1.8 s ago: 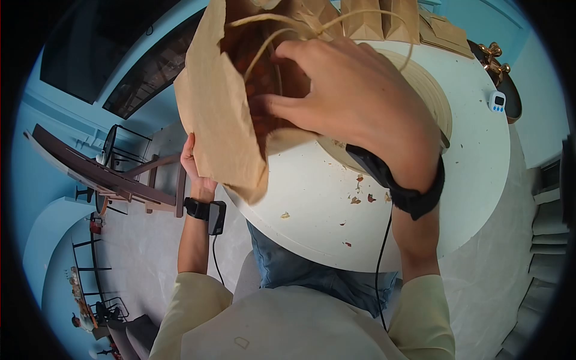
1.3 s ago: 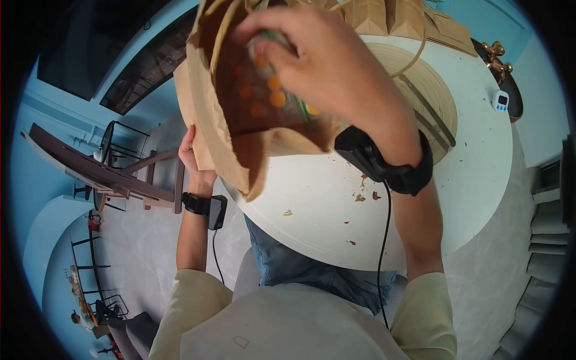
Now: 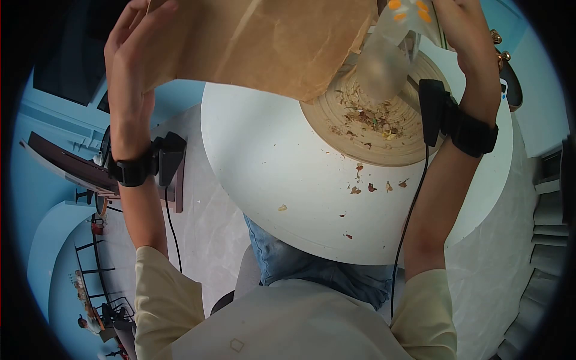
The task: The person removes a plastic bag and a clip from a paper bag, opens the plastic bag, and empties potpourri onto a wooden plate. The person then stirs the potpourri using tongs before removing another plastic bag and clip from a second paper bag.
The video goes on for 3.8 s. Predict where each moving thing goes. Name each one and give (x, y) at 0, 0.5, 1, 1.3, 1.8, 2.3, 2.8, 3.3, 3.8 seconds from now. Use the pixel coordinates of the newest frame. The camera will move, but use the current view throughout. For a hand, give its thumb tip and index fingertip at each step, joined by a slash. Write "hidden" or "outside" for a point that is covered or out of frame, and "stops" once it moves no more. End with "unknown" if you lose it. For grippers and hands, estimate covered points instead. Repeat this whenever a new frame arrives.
brown paper bag with handles: (252, 40) (241, 43) (215, 78) (216, 112) (249, 115) (232, 99) (229, 61) (247, 37) (253, 32)
dried potpourri: (383, 76) (385, 75) (386, 85) (386, 89) (386, 88) (386, 89) (383, 88) (380, 81) (379, 79)
left hand: (158, 17)/(167, 5) (120, 23)/(137, 8) (135, 120)/(147, 110) (161, 138)/(168, 127) (228, 140)/(224, 127) (227, 119)/(218, 109) (239, 78)/(225, 75) (255, 50)/(244, 46) (261, 39)/(254, 33)
right hand: (426, 12)/outside (407, 3)/outside (416, 2)/outside (425, 5)/outside (419, 7)/outside (422, 5)/outside (420, 10)/outside (421, 8)/outside (422, 13)/outside

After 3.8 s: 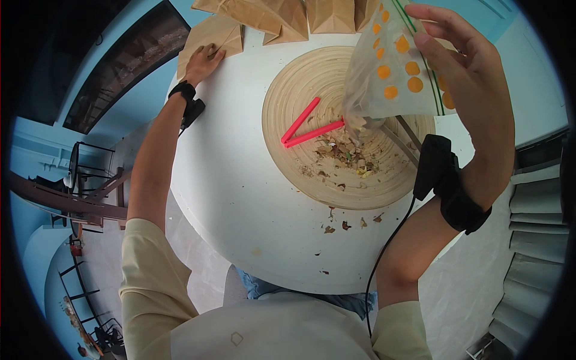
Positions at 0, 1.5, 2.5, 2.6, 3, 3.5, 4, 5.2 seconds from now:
brown paper bag with handles: (213, 42) (202, 50) stops
clear zip bag with orange dots: (390, 76) (302, 106) (220, 207) (221, 206) (225, 208) (224, 206) (226, 206) (221, 171)
dried potpourri: (360, 126) (302, 179) (249, 240) (252, 240) (240, 228) (238, 229) (240, 232) (236, 191)
left hand: (222, 51)/(214, 43) (104, 123)/(155, 96) (162, 166)/(189, 169) (166, 163)/(187, 168) (163, 160)/(190, 168) (163, 163)/(186, 176) (171, 168)/(190, 180) (258, 212)/(174, 124)
right hand: (425, 46)/(415, 19) (315, 62)/(298, 3) (177, 191)/(187, 162) (183, 194)/(188, 151) (190, 187)/(193, 162) (191, 181)/(191, 156) (189, 175)/(190, 145) (250, 134)/(244, 94)

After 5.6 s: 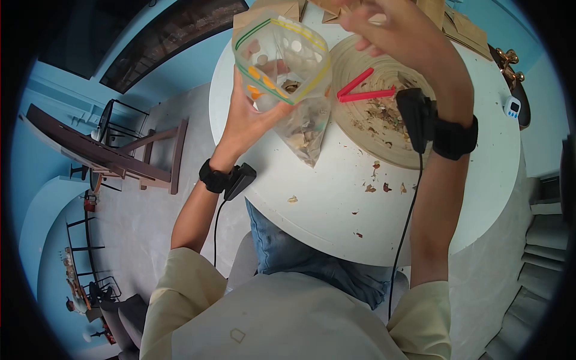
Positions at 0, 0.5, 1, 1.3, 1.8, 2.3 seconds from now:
clear zip bag with orange dots: (290, 92) (262, 92) (244, 100) (241, 102) (234, 105) (247, 99)
red bag clip: (361, 88) (364, 94) (353, 91) (330, 56) (318, 71) (306, 87)
dried potpourri: (303, 130) (282, 128) (264, 133) (262, 134) (256, 139) (261, 141)
left hand: (299, 106)/(261, 47) (258, 91)/(222, 56) (237, 102)/(209, 68) (235, 105)/(205, 70) (226, 107)/(197, 75) (242, 109)/(227, 82)
right hand: (345, 48)/(347, 22) (358, 92)/(354, 69) (351, 99)/(351, 93) (325, 69)/(323, 66) (303, 93)/(294, 85) (438, 92)/(445, 82)

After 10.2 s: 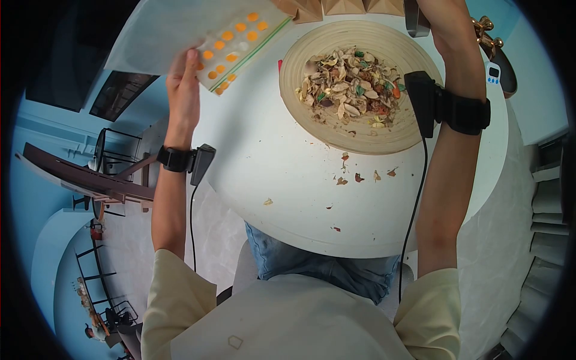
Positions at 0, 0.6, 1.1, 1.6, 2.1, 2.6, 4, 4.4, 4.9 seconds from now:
clear zip bag with orange dots: (198, 38) (233, 111) (238, 105) (217, 111) stops
metal tongs: hidden hidden hidden (299, 25) (249, 73) (270, 85) (250, 104) (233, 100) (238, 106)
dried potpourri: (351, 88) (351, 88) (351, 88) (351, 88) (351, 88) (351, 89) (338, 87) stops
left hand: (192, 53)/(203, 44) (186, 110)/(203, 91) (244, 125)/(236, 89) (250, 57)/(254, 47) (259, 43)/(267, 38) (275, 50)/(274, 42) (281, 60)/(285, 54) (280, 59)/(284, 54) (274, 56)/(283, 54)

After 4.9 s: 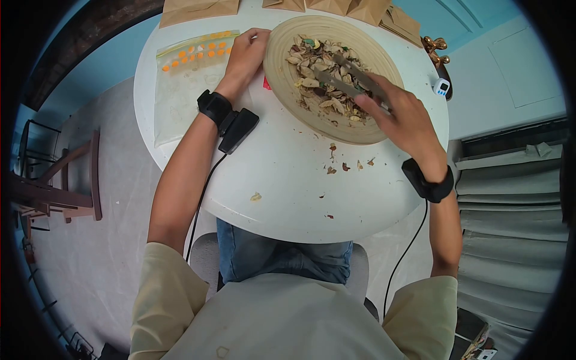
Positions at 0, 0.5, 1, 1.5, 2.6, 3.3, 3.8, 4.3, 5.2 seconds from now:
red bag clip: (266, 84) (266, 84) (266, 84) (266, 84) hidden hidden hidden (258, 38) (267, 22)
metal tongs: (354, 82) (324, 68) (364, 95) (422, 84) (449, 83) stops
round wooden plate: (334, 80) (334, 80) (333, 80) (336, 79) (344, 74) (344, 74) (361, 67) (380, 57) (380, 57)
dried potpourri: (328, 79) (322, 77) (329, 79) (337, 78) (337, 78) (337, 78) (346, 74) (357, 69) (357, 69)
left hand: (266, 34)/(271, 35) (261, 34)/(271, 35) (263, 33)/(272, 35) (264, 32)/(270, 38) outside (229, 85)/(222, 50) (270, 91)/(269, 53) (256, 72)/(257, 63) (258, 38)/(246, 35)
right hand: (358, 99)/(370, 79) (324, 85)/(337, 57) (368, 109)/(378, 85) (415, 93)/(423, 94) (420, 76)/(422, 76) (449, 7)/outside (461, 19)/(454, 4) (454, 18)/(447, 3) (459, 14)/outside

